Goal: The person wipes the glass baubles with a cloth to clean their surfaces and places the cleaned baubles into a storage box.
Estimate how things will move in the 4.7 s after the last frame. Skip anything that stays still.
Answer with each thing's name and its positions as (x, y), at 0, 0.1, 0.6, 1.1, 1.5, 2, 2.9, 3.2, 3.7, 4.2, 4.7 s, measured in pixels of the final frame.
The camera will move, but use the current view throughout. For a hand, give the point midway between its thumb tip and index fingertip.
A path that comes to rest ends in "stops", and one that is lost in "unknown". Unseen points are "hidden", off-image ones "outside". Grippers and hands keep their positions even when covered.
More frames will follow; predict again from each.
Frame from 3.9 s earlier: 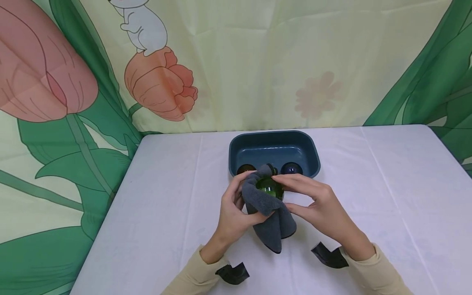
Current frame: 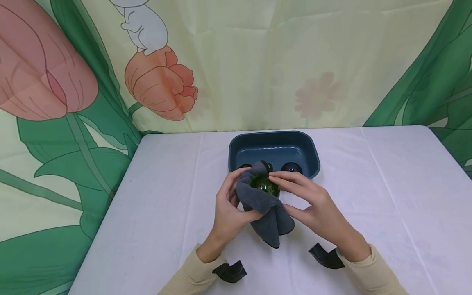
dark grey cloth: (264, 209) (264, 210) (265, 214) (264, 214) (264, 214) (264, 215) (265, 215) stops

